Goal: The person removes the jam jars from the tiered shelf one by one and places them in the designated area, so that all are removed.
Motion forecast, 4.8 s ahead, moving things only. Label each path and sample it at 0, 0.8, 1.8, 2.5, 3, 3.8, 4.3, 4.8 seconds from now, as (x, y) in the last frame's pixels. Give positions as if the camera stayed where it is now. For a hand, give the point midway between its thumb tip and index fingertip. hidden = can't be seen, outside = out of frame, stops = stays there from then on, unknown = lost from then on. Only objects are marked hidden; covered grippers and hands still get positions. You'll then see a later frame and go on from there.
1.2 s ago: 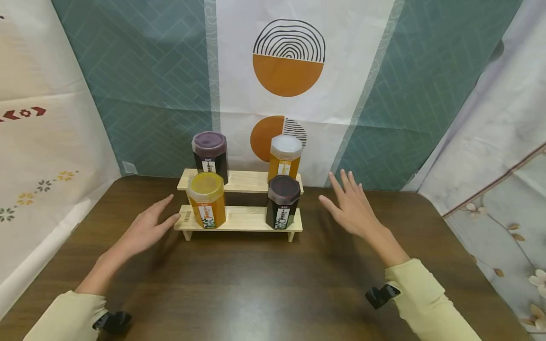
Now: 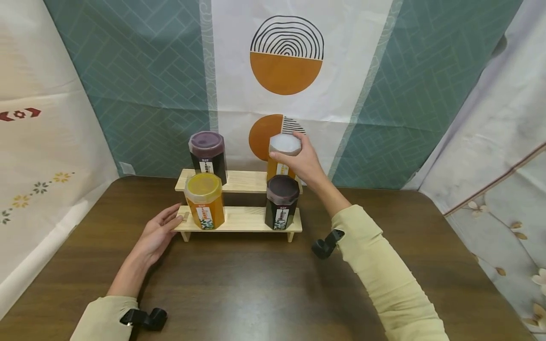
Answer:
orange jam jar with white lid: (284, 157) (295, 157) (322, 178) (314, 194) stops
right hand: (281, 142) (292, 139) (319, 162) (313, 180) (310, 151) (229, 133) (200, 146) (204, 147)

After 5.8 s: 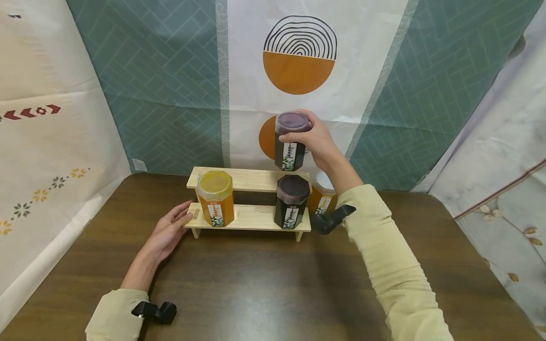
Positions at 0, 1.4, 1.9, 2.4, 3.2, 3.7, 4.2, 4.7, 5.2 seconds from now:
dark jam jar with purple lid: (291, 141) (367, 183) (361, 197) stops
black jam jar with dark lid: (291, 202) (291, 202) (291, 202) (291, 202) (291, 202) (291, 202) (293, 201) (294, 200) (309, 199)
right hand: (284, 124) (360, 169) (357, 189) (363, 186) (336, 168) (298, 175) (286, 186) (288, 185) (304, 183)

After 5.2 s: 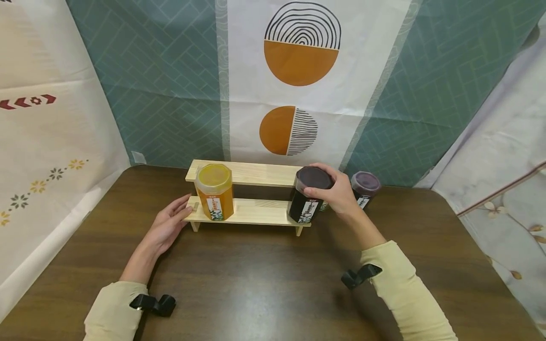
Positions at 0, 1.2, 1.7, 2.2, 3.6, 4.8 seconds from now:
black jam jar with dark lid: (309, 195) (330, 214) stops
orange jam jar with yellow lid: (215, 192) (215, 192) (215, 192) (215, 192) (215, 192) (254, 212)
right hand: (304, 178) (328, 199) (327, 200) (317, 171) (205, 176) (244, 193)

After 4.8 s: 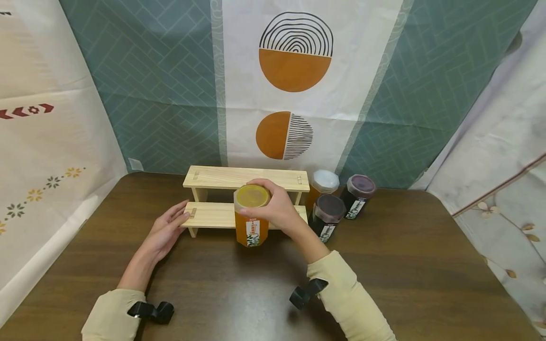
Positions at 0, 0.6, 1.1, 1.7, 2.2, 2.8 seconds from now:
orange jam jar with yellow lid: (252, 216) (295, 221) (322, 228) (360, 230) (363, 222) (359, 222)
right hand: (241, 197) (287, 203) (318, 210) (358, 214) (362, 207) (360, 210)

